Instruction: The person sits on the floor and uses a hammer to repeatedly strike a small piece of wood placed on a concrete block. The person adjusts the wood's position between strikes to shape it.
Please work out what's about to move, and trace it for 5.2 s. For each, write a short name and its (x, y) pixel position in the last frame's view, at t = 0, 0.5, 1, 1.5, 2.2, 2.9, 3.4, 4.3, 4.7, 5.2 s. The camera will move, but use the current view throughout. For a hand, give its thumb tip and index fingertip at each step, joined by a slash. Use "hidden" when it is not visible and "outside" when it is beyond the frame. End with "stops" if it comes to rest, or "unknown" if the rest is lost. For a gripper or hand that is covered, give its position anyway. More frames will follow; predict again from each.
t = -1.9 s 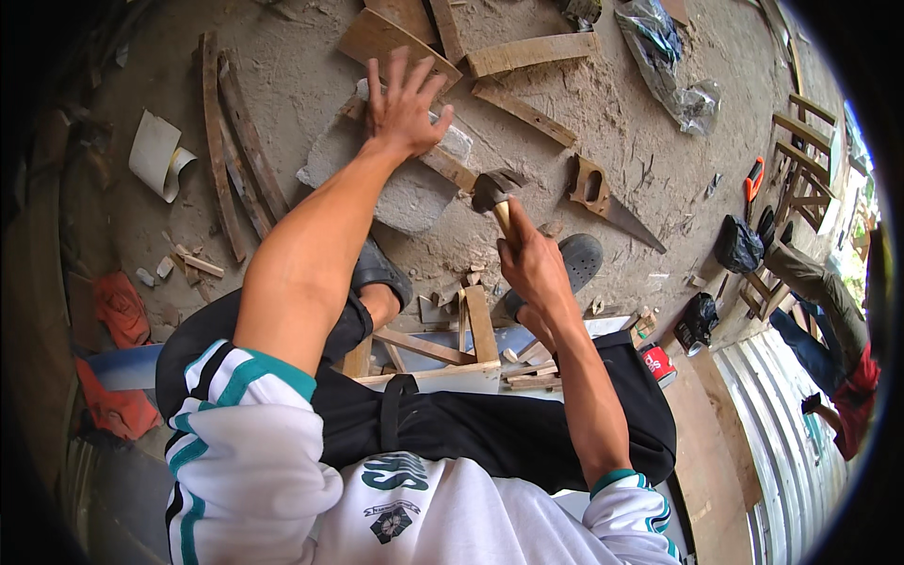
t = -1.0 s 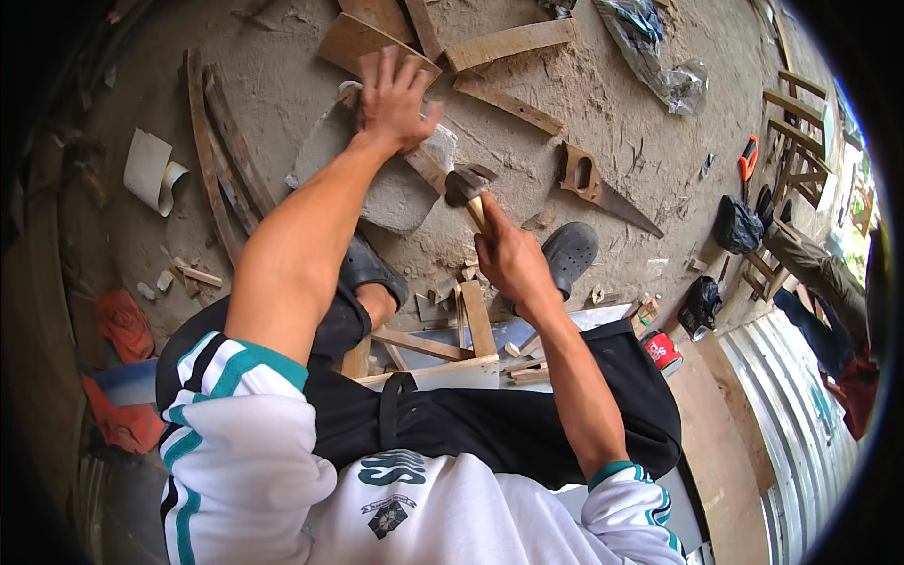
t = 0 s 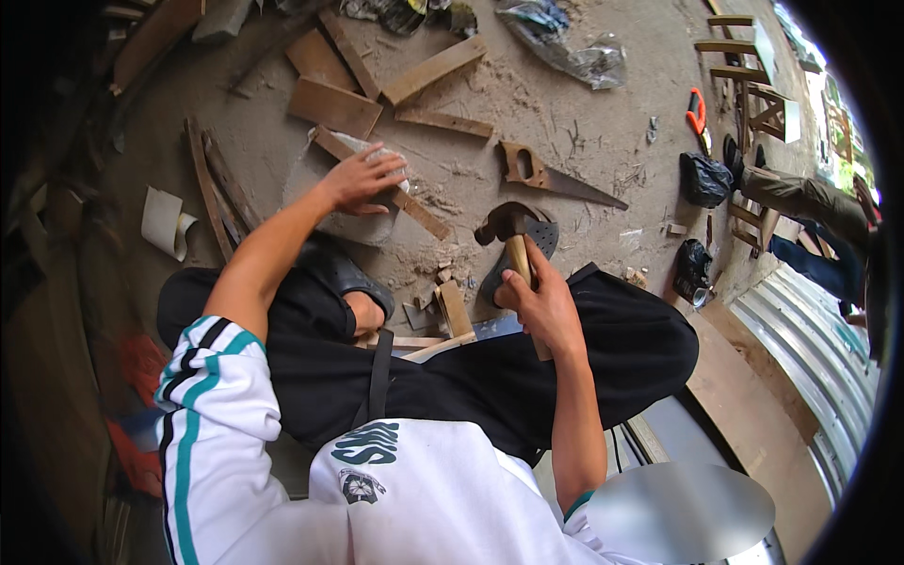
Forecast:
claw hammer with wooden handle: (520, 257) (577, 292) (532, 405) (525, 402) (497, 360) (652, 240) (701, 261) (650, 295) (651, 273) (644, 268)
narrow wooden strip: (381, 184) (417, 142) (503, 272) (529, 336) (466, 259) (428, 243) (554, 274) (533, 252) (521, 255) (534, 244)
left hand: (385, 196)/(402, 170) (399, 128)/(435, 128) (453, 318)/(482, 262) (470, 367)/(492, 308) (416, 297)/(431, 246) (390, 267)/(450, 217) (530, 341)/(500, 253) (537, 301)/(486, 254) (541, 295)/(509, 230) (552, 280)/(523, 218)
right hand: (507, 271)/(523, 240) (561, 325)/(572, 268) (548, 442)/(537, 385) (540, 438)/(528, 378) (514, 403)/(485, 332) (649, 270)/(646, 207) (671, 279)/(657, 266) (617, 307)/(618, 284) (643, 302)/(645, 247) (634, 284)/(645, 234)

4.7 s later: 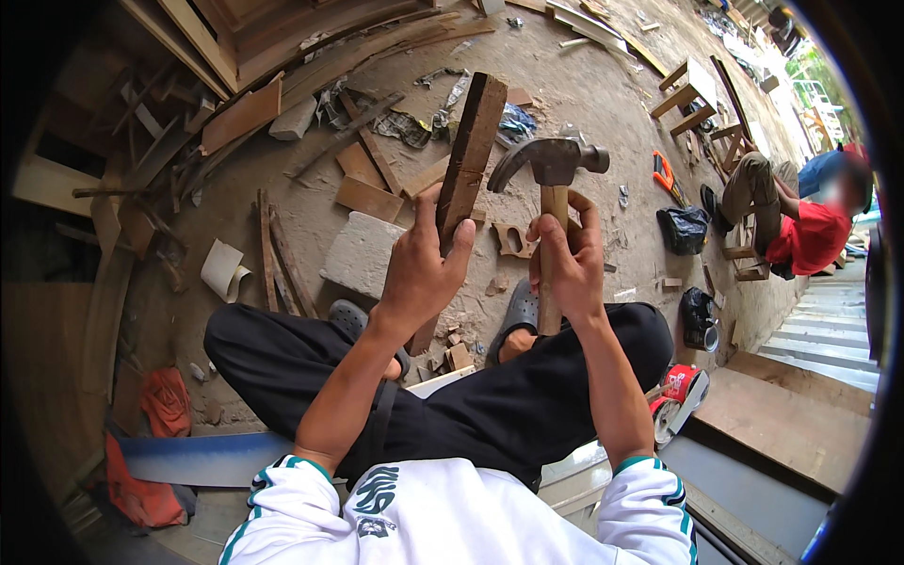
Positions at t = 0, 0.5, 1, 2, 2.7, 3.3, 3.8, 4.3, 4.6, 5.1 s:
claw hammer with wooden handle: (554, 206) (553, 211) (552, 206) (552, 209) (530, 245) (485, 296) (440, 235) (442, 227) (430, 259) (430, 241)
narrow wooden strip: (456, 201) (470, 204) (468, 214) (444, 197) (393, 208) (389, 260) (388, 267) stops
left hand: (474, 225)/(449, 191) (486, 226)/(462, 192) (485, 222)/(466, 188) (438, 212)/(439, 171) (394, 219)/(387, 199) (402, 259)/(397, 243) (382, 244)/(366, 230) (377, 249)/(367, 230) stops
right hand: (547, 217)/(551, 200) (539, 211)/(552, 195) (539, 208)/(553, 196) (532, 221)/(544, 201) (512, 245)/(524, 236) (477, 305)/(484, 289) (432, 233)/(442, 229) (438, 226)/(444, 223) (431, 259)/(437, 258) (433, 234)/(439, 227)

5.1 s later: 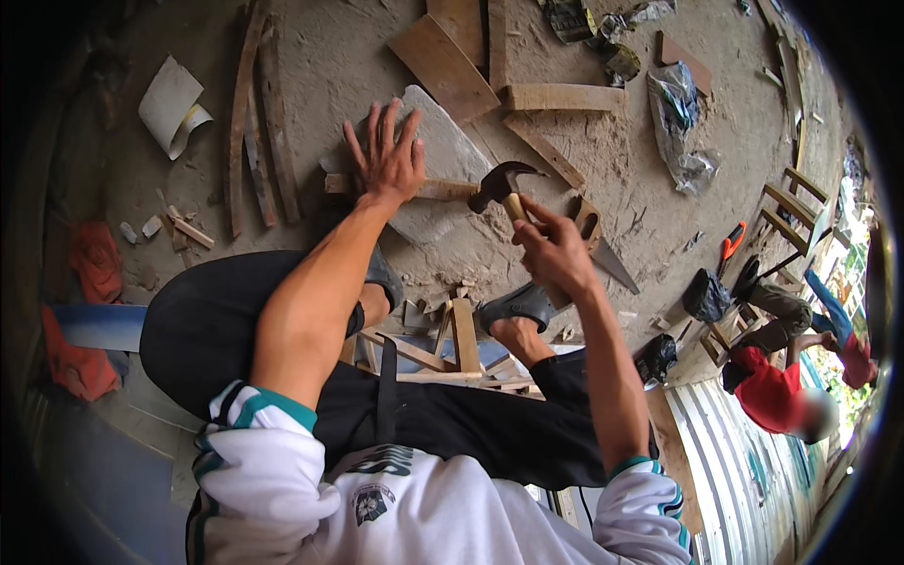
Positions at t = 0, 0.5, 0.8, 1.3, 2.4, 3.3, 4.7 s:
claw hammer with wooden handle: (514, 209) (504, 233) (514, 218) (504, 210) (557, 294) (607, 370) (619, 345)
narrow wooden strip: (427, 188) (426, 189) (426, 189) (424, 191) (425, 183) (534, 221) (507, 261)
left hand: (419, 144)/(416, 111) (419, 143)/(417, 111) (421, 143)/(421, 112) (424, 144)/(421, 111) (436, 143)/(430, 115) (538, 247)/(526, 211) (488, 278)/(492, 255)
right hand: (528, 214)/(533, 189) (512, 241)/(516, 219) (523, 230)/(529, 211) (509, 231)/(516, 198) (555, 318)/(564, 286) (587, 388)/(609, 357) (598, 350)/(605, 341)

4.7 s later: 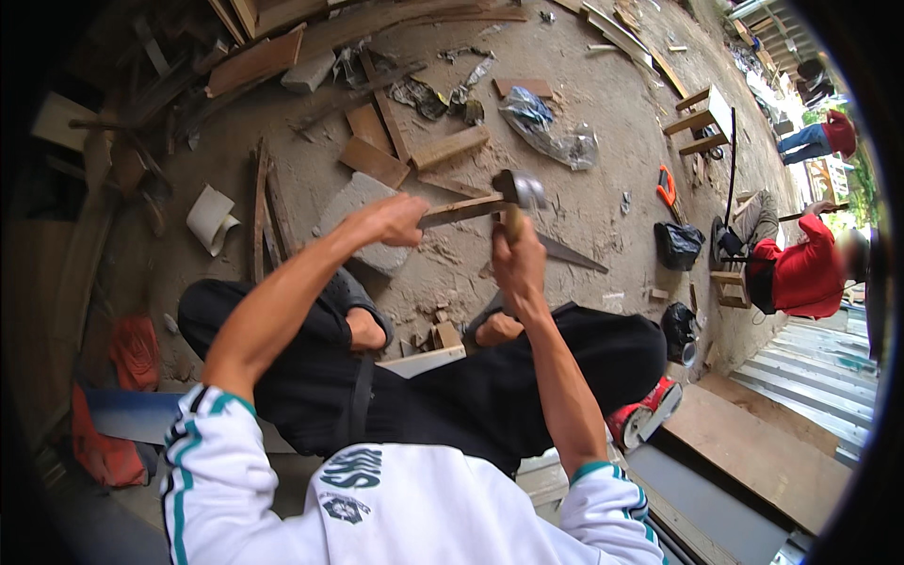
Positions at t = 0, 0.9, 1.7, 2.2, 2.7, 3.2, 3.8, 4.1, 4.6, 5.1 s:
claw hammer with wooden handle: (514, 215) (486, 224) (492, 226) (485, 230) (578, 194) (564, 189) (535, 201) (498, 210) (485, 196) (531, 179)
narrow wooden strip: (421, 218) (392, 227) (378, 197) (373, 193) (397, 185) (386, 156) (371, 151) (375, 148) (381, 155) (378, 159)
left hand: (412, 230)/(413, 222) (389, 231)/(394, 218) (402, 204)/(402, 205) (391, 200)/(390, 200) (424, 175)/(426, 172) (411, 146)/(412, 146) (392, 150)/(391, 153) (400, 149)/(400, 150) (403, 154)/(402, 159) (405, 162)/(402, 162)
right hand: (497, 223)/(508, 224) (470, 237)/(481, 241) (478, 244)/(491, 246) (470, 250)/(483, 253) (531, 207)/(529, 220) (523, 208)/(527, 216) (501, 216)/(511, 215) (490, 229)/(505, 226) (469, 213)/(482, 223) (493, 194)/(499, 198)

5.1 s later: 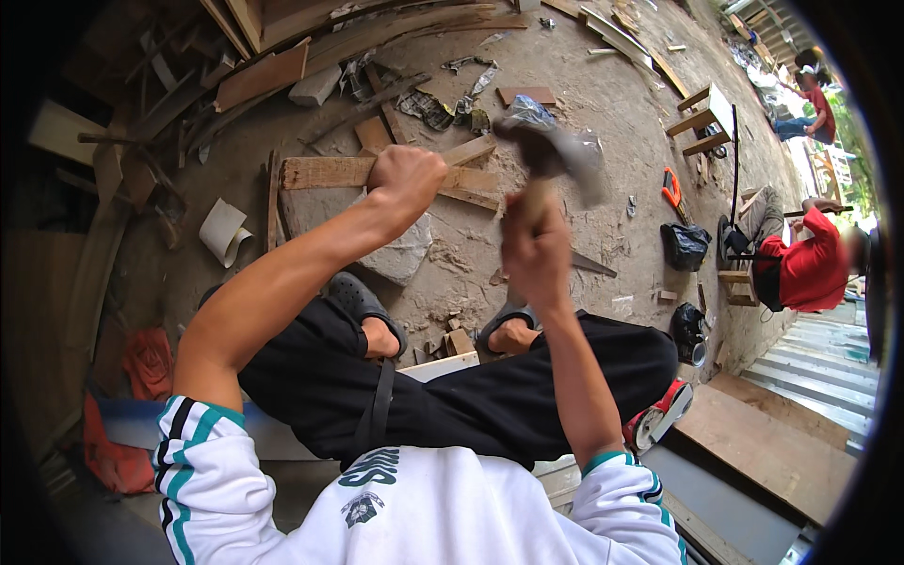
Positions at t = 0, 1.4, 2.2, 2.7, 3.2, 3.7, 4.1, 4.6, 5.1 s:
claw hammer with wooden handle: (540, 191) (495, 280) (516, 291) (503, 299) (513, 278) (553, 216) (548, 250) (536, 219) (557, 189)
narrow wooden strip: (391, 174) (408, 160) (488, 203) (476, 219) (479, 198) (419, 199) (421, 202) (430, 224) (452, 191)
left hand: (418, 176)/(414, 176) (416, 167)/(419, 159) (479, 186)/(472, 223) (475, 202)/(447, 237) (476, 180)/(439, 221) (428, 157)/(431, 201) (417, 164)/(454, 197) (430, 182)/(455, 203) (447, 180)/(459, 203)
right hand: (504, 206)/(510, 210) (485, 288)/(494, 300) (518, 323)/(520, 322) (504, 324)/(512, 334) (514, 301)/(519, 319) (543, 233)/(534, 244) (543, 281)/(536, 250) (538, 241)/(524, 223) (542, 228)/(562, 186)

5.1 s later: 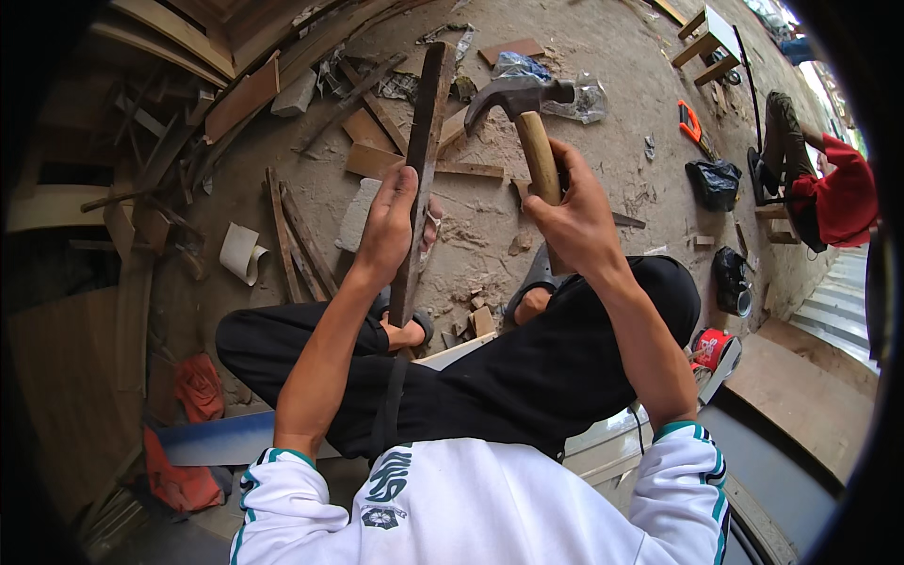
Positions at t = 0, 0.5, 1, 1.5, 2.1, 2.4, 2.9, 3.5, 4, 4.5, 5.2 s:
claw hammer with wooden handle: (535, 148) (517, 146) (491, 166) (493, 163) (513, 191) (543, 166) (523, 145) (500, 183) (509, 154) (530, 142) (540, 147)
narrow wooden strip: (418, 177) (436, 188) (415, 199) (417, 202) (381, 178) (382, 174) (434, 180) (408, 194) (407, 175) (418, 155) (426, 156)
left hand: (407, 168)/(431, 186) (428, 174)/(450, 190) (411, 179)/(428, 205) (443, 212)/(436, 197) (378, 201)/(381, 174) (395, 197)/(404, 173) (452, 194)/(449, 170) (414, 211)/(416, 186) (413, 190)/(416, 153) (423, 174)/(428, 131) (432, 175)/(435, 128)
right hand: (525, 196)/(542, 143) (512, 195)/(533, 142) (495, 217)/(507, 176) (490, 206)/(505, 149) (529, 225)/(515, 169) (533, 196)/(539, 145) (511, 174)/(532, 128) (498, 224)/(510, 159) (512, 203)/(512, 134) (529, 188)/(528, 117) (542, 192)/(535, 121)

